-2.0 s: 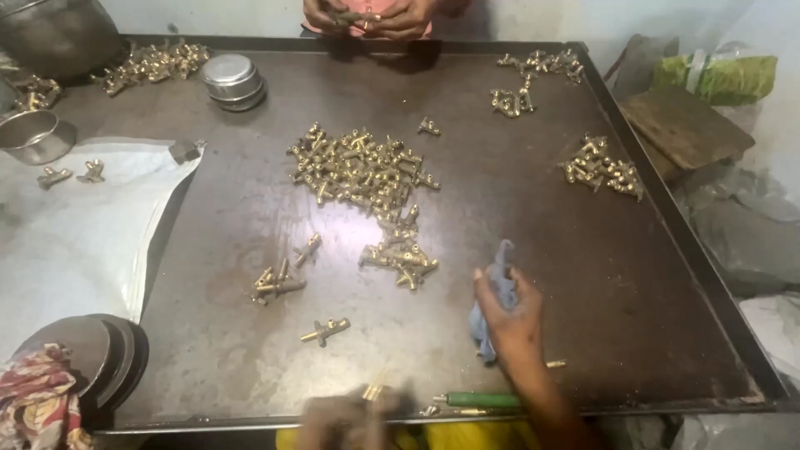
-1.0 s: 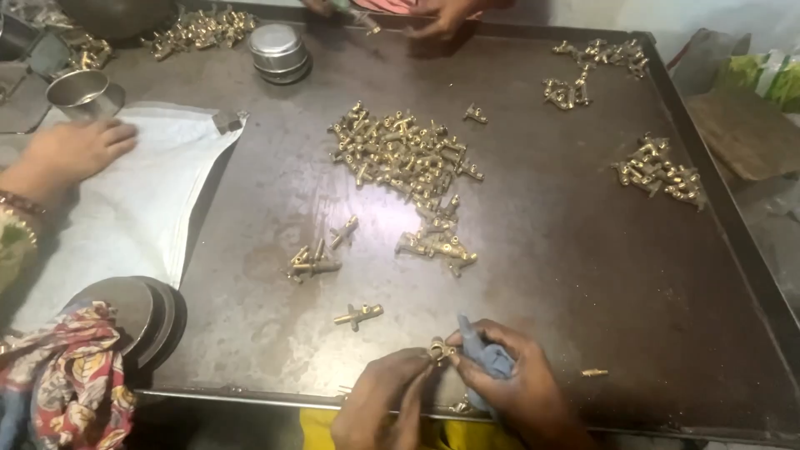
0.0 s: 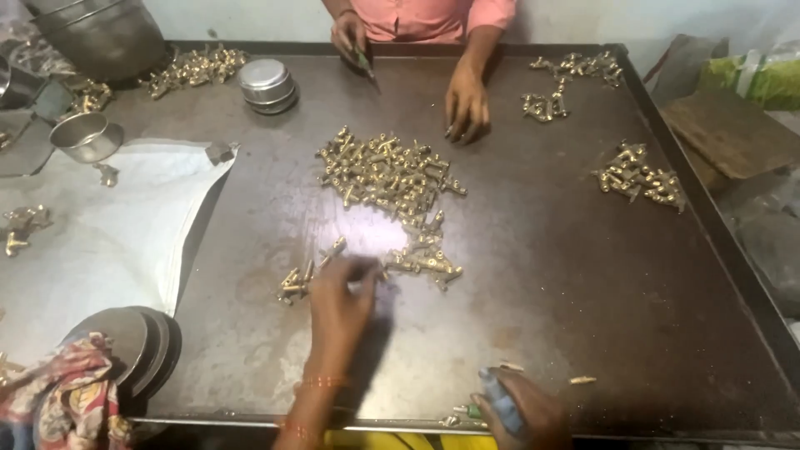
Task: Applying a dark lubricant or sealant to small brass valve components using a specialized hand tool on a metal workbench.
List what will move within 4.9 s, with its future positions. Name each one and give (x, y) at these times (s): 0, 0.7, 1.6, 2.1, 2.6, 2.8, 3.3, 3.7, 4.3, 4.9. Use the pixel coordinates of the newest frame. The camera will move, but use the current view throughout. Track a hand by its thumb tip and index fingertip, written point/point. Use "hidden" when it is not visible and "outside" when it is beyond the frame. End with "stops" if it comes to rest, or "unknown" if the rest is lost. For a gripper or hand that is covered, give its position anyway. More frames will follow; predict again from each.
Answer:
blue cloth rag: (501, 400) hidden (588, 406) (520, 367) (480, 280) (459, 267) (460, 304) (464, 369) (511, 368) (517, 411)
small tapered brass pin: (511, 366) (511, 366) (514, 368) (462, 379) (417, 388) (408, 383) (394, 375) (414, 376) hidden hidden
brass valve body: (379, 271) (363, 245) stops
brass valve body: (448, 278) (448, 278) (448, 278) (448, 278) (448, 278) (441, 279) (430, 307) (423, 366) (383, 300) (374, 226)
left hand: (373, 270)/(374, 263) (448, 301)/(454, 301) (503, 370)/(510, 364) (511, 418)/(507, 413) (402, 398)/(399, 391) (392, 399)/(387, 385) (387, 387)/(379, 377) (413, 388)/(404, 380) (379, 315)/(372, 298) (462, 269)/(470, 262)

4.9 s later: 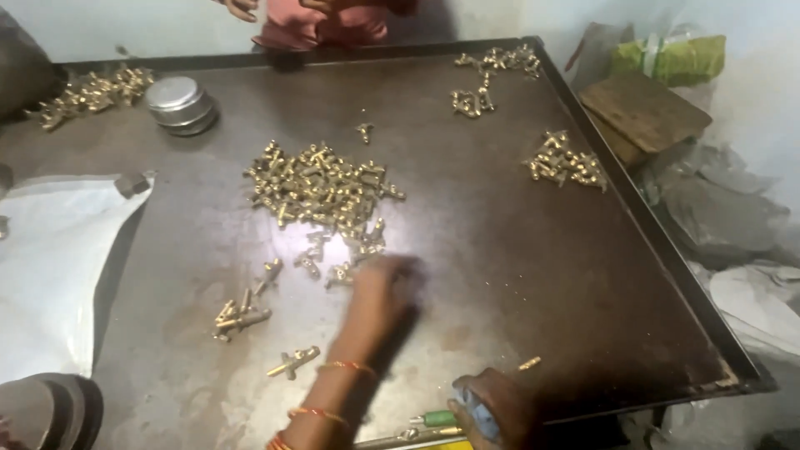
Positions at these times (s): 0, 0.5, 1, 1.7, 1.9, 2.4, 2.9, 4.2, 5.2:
blue cloth rag: (478, 414) (497, 430) (531, 351) (485, 349) (436, 370) (379, 279) (426, 355) (485, 391) (486, 390)
small tapered brass pin: (530, 364) (542, 368) (456, 360) (442, 400) (421, 400) (372, 401) (367, 386) hidden hidden
brass valve body: hidden hidden hidden (380, 279) (380, 279) (366, 282) (383, 359) hidden hidden
left hand: (407, 281)/(414, 272) (544, 375)/(559, 358) (450, 376)/(448, 361) (436, 406)/(435, 417) (429, 415)/(425, 437) (358, 419)/(336, 417) (351, 405)/(343, 390) (334, 239)/(336, 227) (399, 277)/(399, 276)
right hand: (456, 402)/(465, 384) (469, 418)/(477, 403) (536, 325)/(527, 317) (478, 319)/(476, 326) (420, 359)/(419, 360) (376, 288)/(380, 268) (400, 363)/(396, 348) (470, 383)/(473, 369) (469, 381)/(474, 368)

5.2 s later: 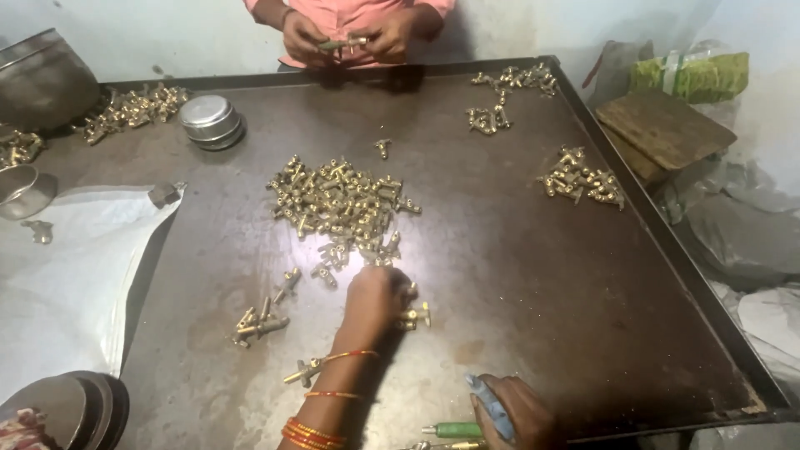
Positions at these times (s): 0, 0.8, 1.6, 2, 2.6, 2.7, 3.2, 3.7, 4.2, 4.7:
left hand: (407, 289)/(408, 288) (379, 266)/(380, 265) (382, 288)/(375, 293) (416, 308)/(405, 275) (407, 328)/(402, 282) (408, 334)/(403, 286) (394, 321)/(389, 290) (369, 272)/(372, 255) (373, 289)/(373, 277) (424, 355)/(395, 303)

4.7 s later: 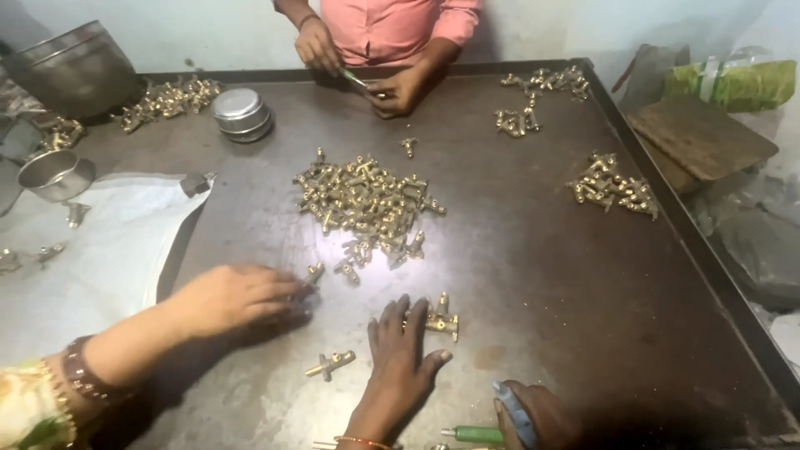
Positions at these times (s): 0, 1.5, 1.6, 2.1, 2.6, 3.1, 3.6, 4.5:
blue cloth rag: (515, 413) (528, 406) (528, 406) (535, 408) (544, 409) (550, 401) (559, 393) (533, 402)
brass valve body: hidden (266, 313) (266, 313) (266, 313) (266, 313) (266, 313) (266, 313) (219, 296)
left hand: (446, 353)/(419, 299) (451, 352)/(423, 298) (451, 352)/(423, 297) (449, 352)/(418, 296) (448, 352)/(416, 296) (442, 352)/(414, 299) (390, 329)/(374, 283) (218, 302)/(214, 290)
right hand: (500, 400)/(506, 387) (512, 394)/(512, 388) (508, 397)/(508, 389) (518, 395)/(520, 386) (526, 397)/(540, 378) (534, 395)/(548, 392) (545, 393)/(556, 386) (516, 394)/(522, 390)

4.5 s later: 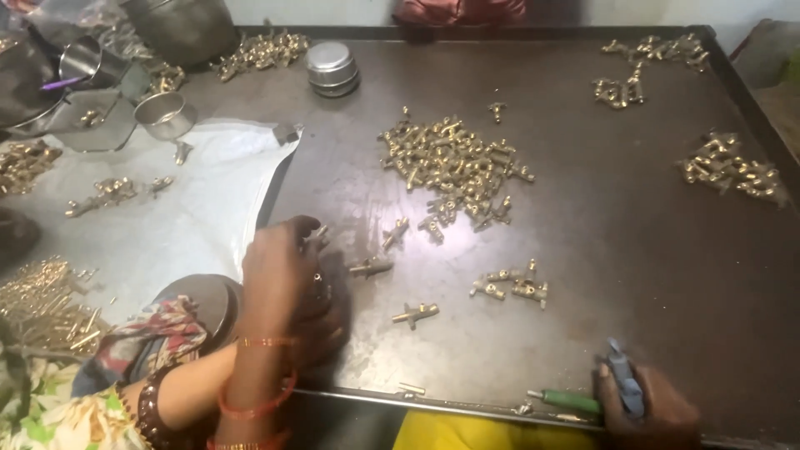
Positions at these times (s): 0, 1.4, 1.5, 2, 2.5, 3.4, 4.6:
brass valve with long stem: (415, 314) (415, 314) (415, 314) (417, 312) (356, 304) stops
left hand: (324, 239)/(320, 227) (459, 325)/(455, 319) (459, 326)/(455, 320) (402, 332)/(401, 310) (393, 300)/(384, 275) (419, 384)/(424, 363) (314, 254)/(323, 231)
right hand: (606, 369)/(612, 367) (594, 369)/(603, 351) (597, 369)/(604, 350) (604, 370)/(609, 358) (610, 371)/(617, 355) (612, 367)/(622, 353) (612, 374)/(624, 360)

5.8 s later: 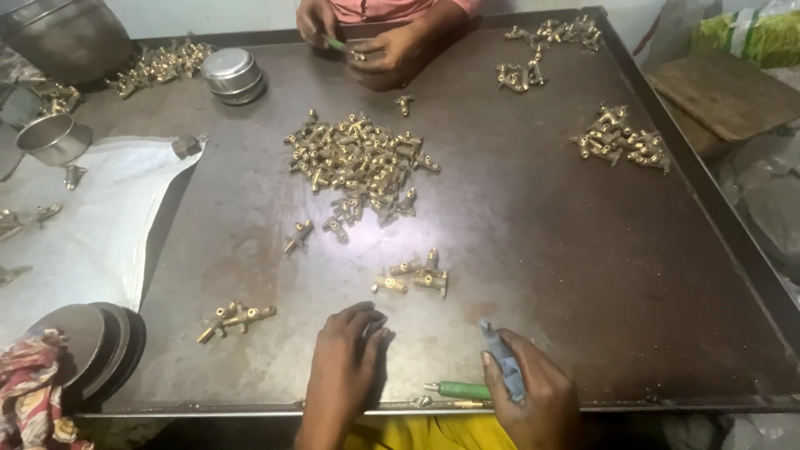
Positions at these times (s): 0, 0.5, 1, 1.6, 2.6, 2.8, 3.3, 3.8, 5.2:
blue cloth rag: (505, 361) (500, 363) (500, 365) (497, 366) (512, 287) (464, 207) (452, 232) (450, 230) (455, 233)
left hand: (381, 331)/(378, 320) (382, 333)/(377, 321) (381, 333)/(376, 321) (377, 333)/(375, 321) (377, 333)/(373, 323) (375, 333)/(371, 321) (380, 331)/(373, 316) (435, 308)/(399, 245) (413, 253)/(416, 246)
right hand: (490, 356)/(501, 333) (487, 358)/(498, 335) (486, 358)/(496, 335) (484, 359)/(494, 337) (480, 281)/(484, 256) (456, 221)/(463, 196) (448, 238)/(450, 221) stops

